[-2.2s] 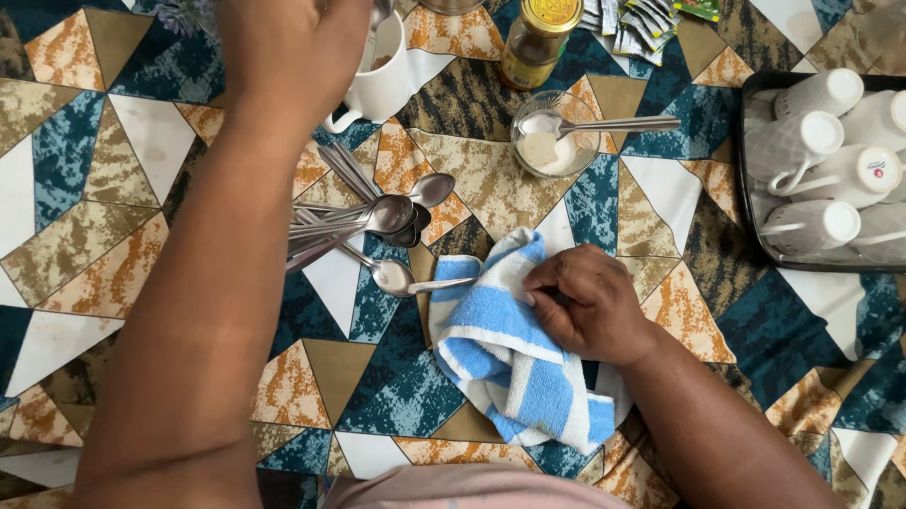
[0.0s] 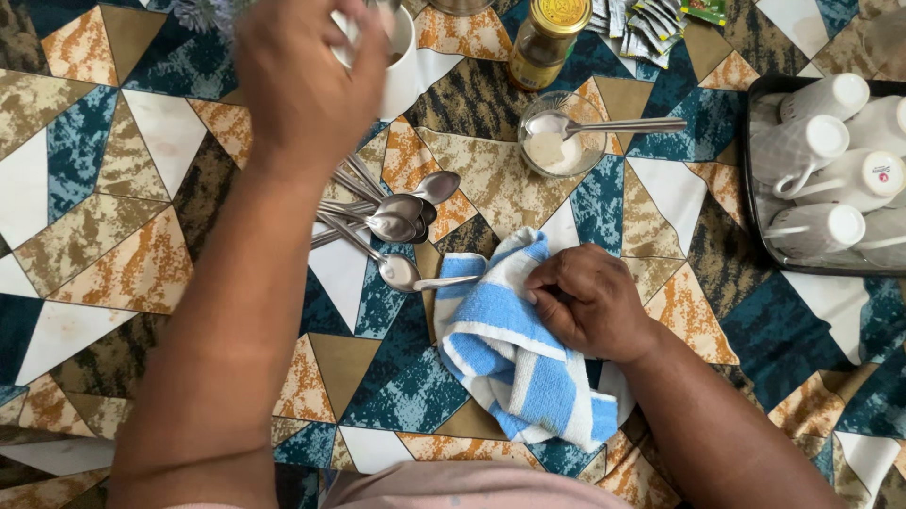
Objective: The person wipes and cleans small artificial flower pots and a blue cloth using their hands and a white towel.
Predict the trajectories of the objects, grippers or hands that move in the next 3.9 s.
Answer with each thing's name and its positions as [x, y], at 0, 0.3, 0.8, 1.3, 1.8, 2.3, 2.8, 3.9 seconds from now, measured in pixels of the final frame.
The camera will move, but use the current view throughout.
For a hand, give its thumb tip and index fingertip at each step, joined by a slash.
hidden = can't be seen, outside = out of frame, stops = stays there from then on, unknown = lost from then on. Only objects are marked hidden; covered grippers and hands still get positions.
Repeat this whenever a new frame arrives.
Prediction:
steel spoon: [408, 195] [408, 195] [435, 193] [311, 33] [311, 30] [310, 28] [315, 18] [331, 23]

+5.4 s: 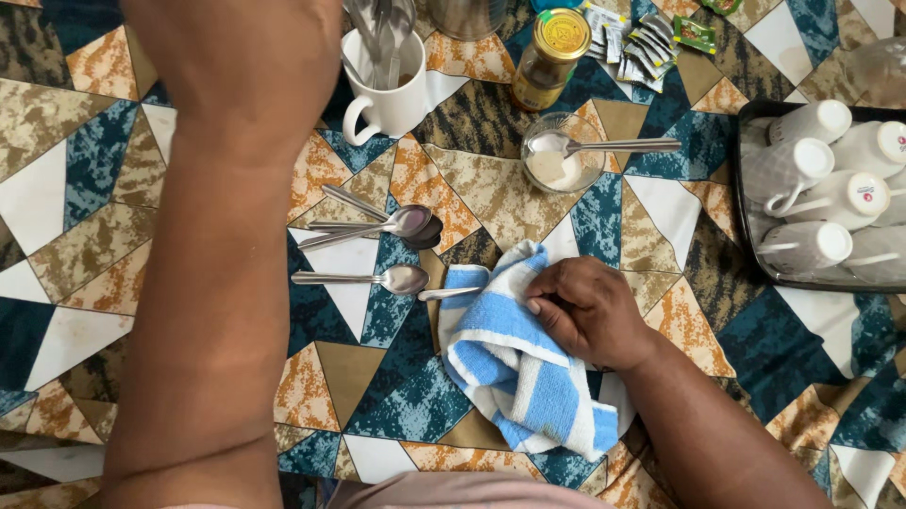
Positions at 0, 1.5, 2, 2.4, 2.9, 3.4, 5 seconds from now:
steel spoon: [371, 230] [371, 230] [371, 230] [371, 230] [348, 213] [370, 36] hidden
steel spoon: [371, 211] [371, 211] [371, 211] [371, 211] [371, 211] [371, 211] [360, 40]

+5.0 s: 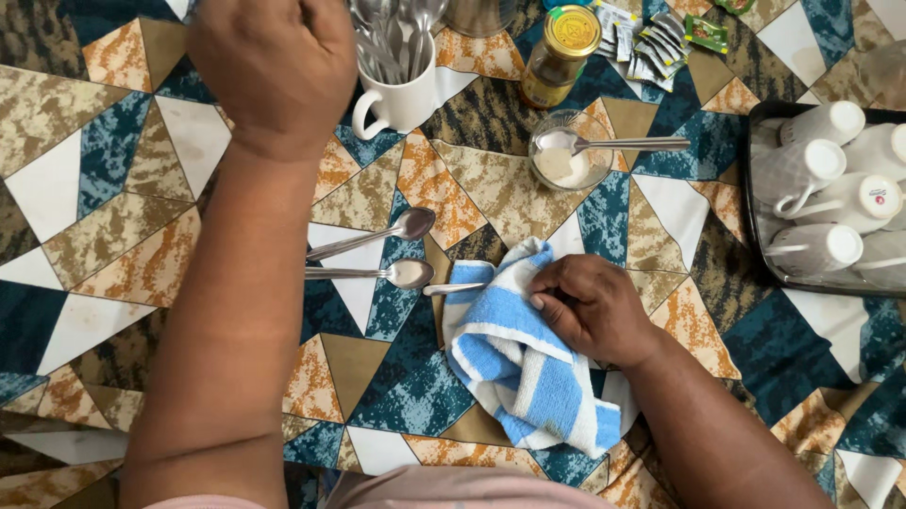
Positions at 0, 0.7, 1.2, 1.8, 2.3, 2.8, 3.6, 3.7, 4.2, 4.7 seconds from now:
steel spoon: [372, 238] [404, 227] [405, 156] [384, 54] hidden hidden hidden hidden hidden hidden
steel spoon: [368, 273] [368, 273] [368, 273] [368, 273] hidden hidden [405, 41] [383, 33] [360, 62] [360, 62]
steel spoon: [456, 287] [456, 287] [456, 287] [456, 287] [456, 287] [456, 287] [456, 287] [456, 287] [456, 287] [484, 281]
left hand: outside/[298, 14] [418, 241]/[404, 202] [362, 84]/[370, 75] [334, 22]/[340, 7] [423, 282]/[426, 246] [382, 236]/[393, 222] [413, 41]/[407, 27] [411, 33]/[395, 25] [328, 28]/[322, 50] [454, 285]/[454, 276]

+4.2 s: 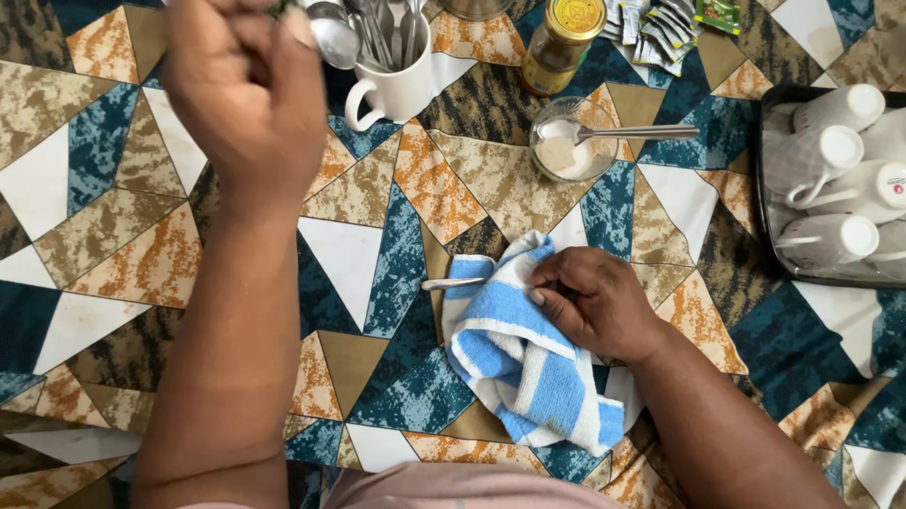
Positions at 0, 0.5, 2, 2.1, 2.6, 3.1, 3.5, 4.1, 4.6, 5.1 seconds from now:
white pot of artificial lavender: [241, 23] [241, 23] [241, 23] [241, 23] [272, 2] outside [520, 170] [577, 241] [577, 232] [534, 205]
blue and white striped towel: [529, 346] [529, 346] [529, 346] [529, 346] [518, 337] [537, 339] [557, 327] [547, 399] [536, 382] [532, 363]
steel spoon: [454, 281] [480, 275] hidden hidden hidden hidden hidden hidden hidden hidden
left hand: [310, 13]/[305, 37] [450, 278]/[449, 270] [442, 193]/[454, 197] [347, 144]/[351, 155] [343, 54]/outside [221, 33]/outside [498, 218]/[509, 135] [563, 274]/[575, 245] [555, 285]/[559, 233] [528, 278]/[535, 201]
right hand: [531, 294]/[537, 285] [532, 294]/[539, 284] outside [543, 85]/[561, 57] [520, 349]/[539, 287] [591, 305]/[580, 297] [674, 243]/[687, 214] [619, 330]/[627, 202] [598, 350]/[617, 222] [538, 382]/[584, 269]

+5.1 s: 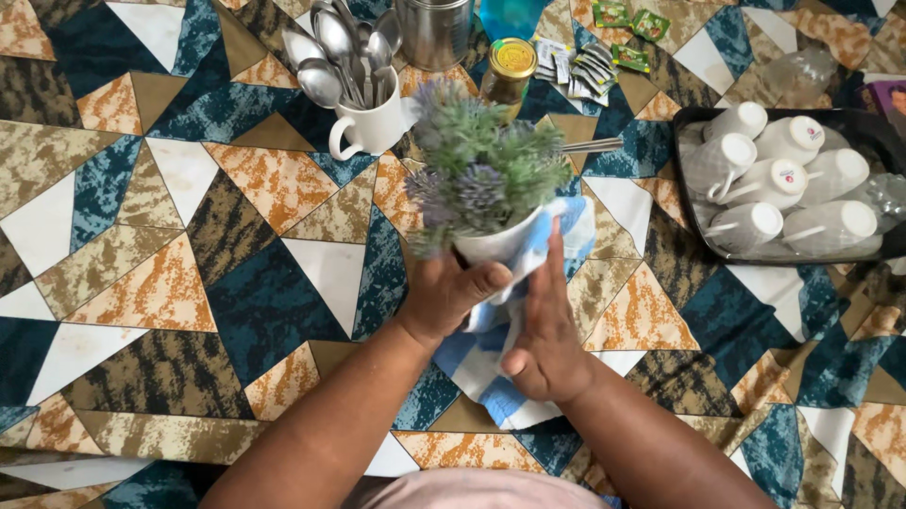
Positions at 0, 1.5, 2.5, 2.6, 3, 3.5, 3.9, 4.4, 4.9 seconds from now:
white pot of artificial lavender: [491, 187] [492, 215] [508, 223] [513, 228] [516, 204] [533, 221] [476, 189] [496, 204] [434, 178]
blue and white striped towel: [507, 325] [511, 334] [514, 350] [516, 352] [513, 338] [523, 347] [506, 324] [510, 339] [506, 322]
left hand: [497, 265]/[496, 206] [526, 279]/[520, 233] [530, 296]/[535, 257] [531, 303]/[538, 260] [504, 267]/[507, 212] [528, 288]/[539, 247] [441, 237]/[498, 206] [493, 269]/[503, 216] [403, 226]/[459, 189]
right hand: [516, 354]/[541, 250] [554, 317]/[558, 215] [569, 288]/[560, 216] [583, 270]/[559, 217] [555, 266]/[552, 214] [585, 261]/[595, 217] [526, 276]/[534, 231] [532, 283]/[530, 224] [536, 253]/[497, 244]

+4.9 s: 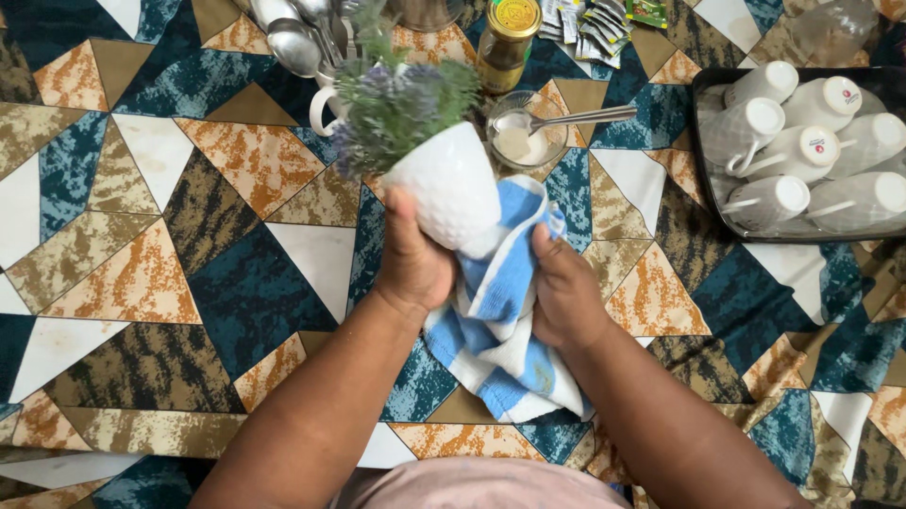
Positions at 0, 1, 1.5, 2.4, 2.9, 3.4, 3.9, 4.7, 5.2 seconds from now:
white pot of artificial lavender: [425, 148] [487, 169] [488, 153] [552, 244] [477, 198] [464, 199] [422, 141] [537, 179] [537, 180]
blue and white striped towel: [503, 304] [507, 329] [514, 305] [541, 330] [512, 289] [502, 286] [546, 269] [524, 340] [534, 319]
left hand: [392, 201]/[453, 160] [522, 253]/[491, 184] [509, 225]/[438, 141] [517, 234]/[500, 181] [478, 197]/[458, 156] [453, 184]/[448, 146] [471, 191]/[444, 139] [551, 253]/[482, 162] [551, 264]/[534, 201]
right hand: [535, 230]/[493, 220] [543, 234]/[525, 215] [565, 232]/[535, 217] [692, 199]/[627, 165] [500, 350]/[478, 315] [485, 353]/[465, 318] [632, 232]/[593, 202] [567, 249]/[551, 188] [589, 214]/[560, 186]

